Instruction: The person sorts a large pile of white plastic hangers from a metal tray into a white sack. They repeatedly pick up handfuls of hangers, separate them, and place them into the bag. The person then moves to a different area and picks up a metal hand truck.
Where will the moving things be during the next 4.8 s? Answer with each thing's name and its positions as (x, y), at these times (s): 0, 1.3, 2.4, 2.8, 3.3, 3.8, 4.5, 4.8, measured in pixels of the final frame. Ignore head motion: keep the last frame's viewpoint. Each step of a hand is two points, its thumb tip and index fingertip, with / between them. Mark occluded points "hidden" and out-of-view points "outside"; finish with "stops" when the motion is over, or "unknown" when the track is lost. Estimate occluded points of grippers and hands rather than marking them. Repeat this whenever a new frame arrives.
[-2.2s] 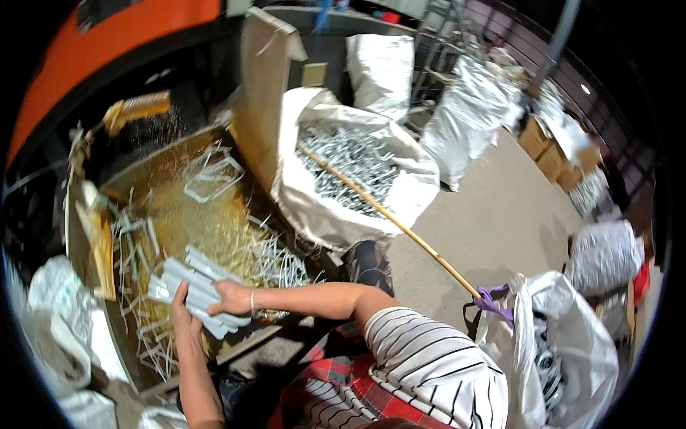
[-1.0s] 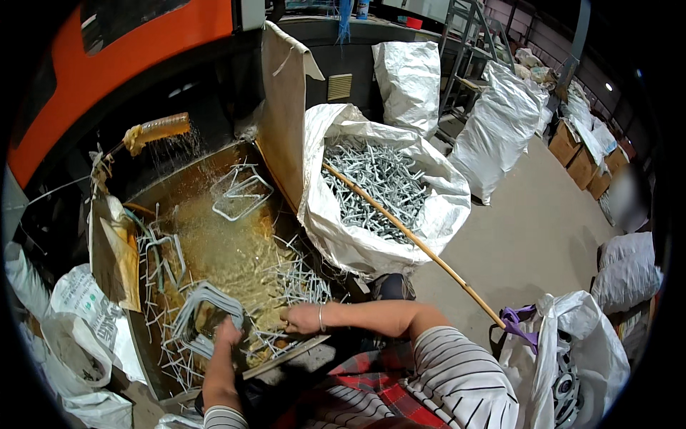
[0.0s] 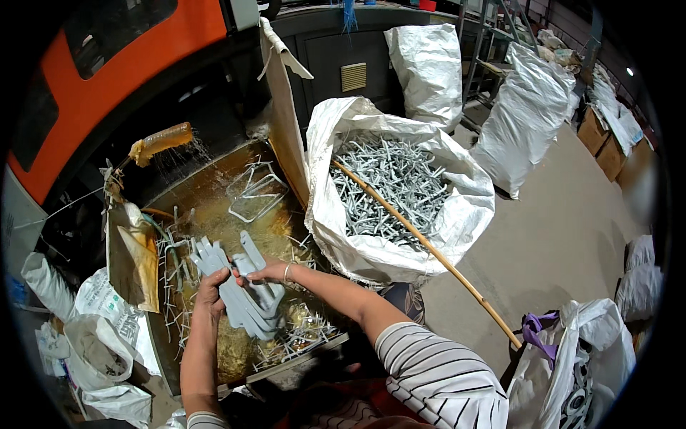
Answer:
stack of gray plastic hanger frames: (239, 287) (268, 312) outside outside outside outside outside outside
white woven sack: (181, 427) (181, 427) (181, 427) (181, 427) outside outside outside outside
right hand: (250, 273)/(254, 268) (276, 300)/(274, 297) outside outside outside/(199, 428) outside outside outside

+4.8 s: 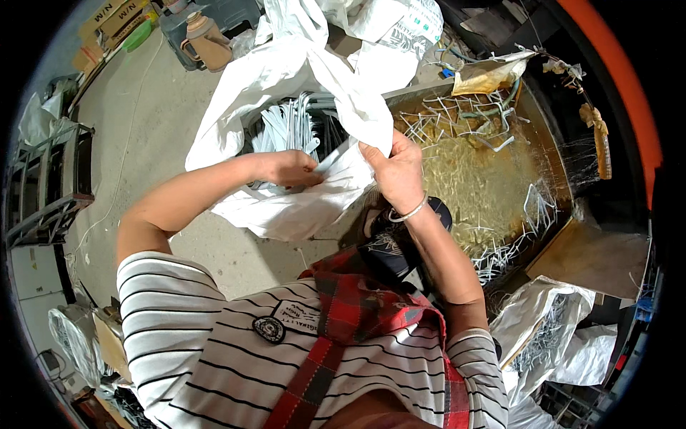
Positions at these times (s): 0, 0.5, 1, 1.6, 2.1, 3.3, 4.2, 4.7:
white woven sack: (289, 134) (301, 140) (306, 141) (336, 138) hidden hidden hidden hidden
left hand: (324, 179)/(305, 182) (353, 120)/(348, 115) (316, 161)/(328, 150) (327, 130)/(318, 115) (476, 148)/(485, 132) (520, 301)/(522, 286) outside outside
right hand: (367, 142)/(366, 132) (337, 151)/(345, 137) (475, 249)/(475, 248) (483, 287)/(483, 283) (493, 287)/(492, 283) (435, 426)/(430, 424) outside outside

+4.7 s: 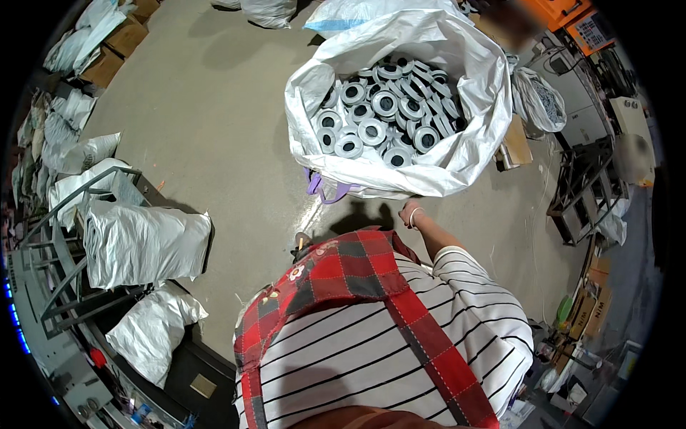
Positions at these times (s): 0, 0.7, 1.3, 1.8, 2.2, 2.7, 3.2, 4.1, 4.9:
left hand: (255, 306)/(255, 307) (200, 182)/(197, 183) (143, 136)/(143, 140) (132, 113)/(132, 118) (113, 115)/(113, 122) (88, 92)/(86, 97) (85, 102)/(85, 107) (60, 128)/(60, 133) (35, 174)/(35, 178)
right hand: (401, 217)/(406, 215) (372, 194)/(374, 188) (277, 72)/(283, 72) (222, 28)/(225, 30) (178, 27)/(180, 28) (152, 31)/(153, 32) (125, 39)/(126, 39) (90, 81)/(92, 81) (66, 120)/(68, 119)

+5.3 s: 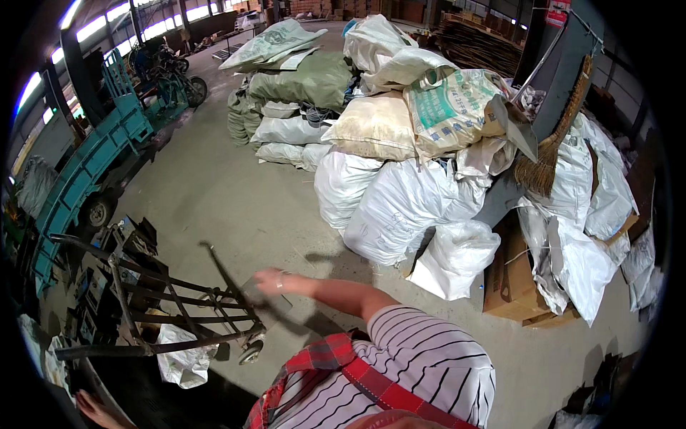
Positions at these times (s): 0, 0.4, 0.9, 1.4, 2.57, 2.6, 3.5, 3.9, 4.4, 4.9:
metal hand truck: (177, 308) (156, 300) (157, 305) (160, 319) (175, 272) (176, 270) (181, 194) (192, 166) (195, 143) (191, 134)
left hand: (77, 383)/(70, 387) (51, 331)/(54, 338) (55, 357)/(58, 359) (61, 369)/(69, 376) (143, 296)/(134, 285) (146, 290)/(136, 279) (187, 144)/(186, 130) (170, 118)/(163, 109) (124, 127)/(127, 128) (128, 107)/(132, 107)
right hand: (272, 283)/(269, 277) (133, 344)/(121, 318) (123, 378)/(112, 359) (129, 380)/(116, 364) (171, 282)/(162, 262) (169, 277)/(162, 257) (193, 168)/(192, 160) (207, 107)/(201, 114) (209, 78)/(202, 83) (201, 68)/(201, 73)

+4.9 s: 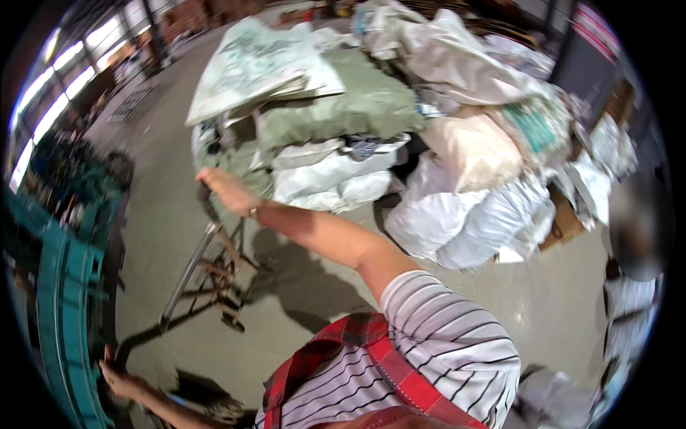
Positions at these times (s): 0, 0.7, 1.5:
left hand: (102, 362)/(104, 347) (71, 302)/(77, 301) unknown
right hand: (209, 172)/(207, 183) (426, 289)/(426, 299) (522, 324)/(517, 332)

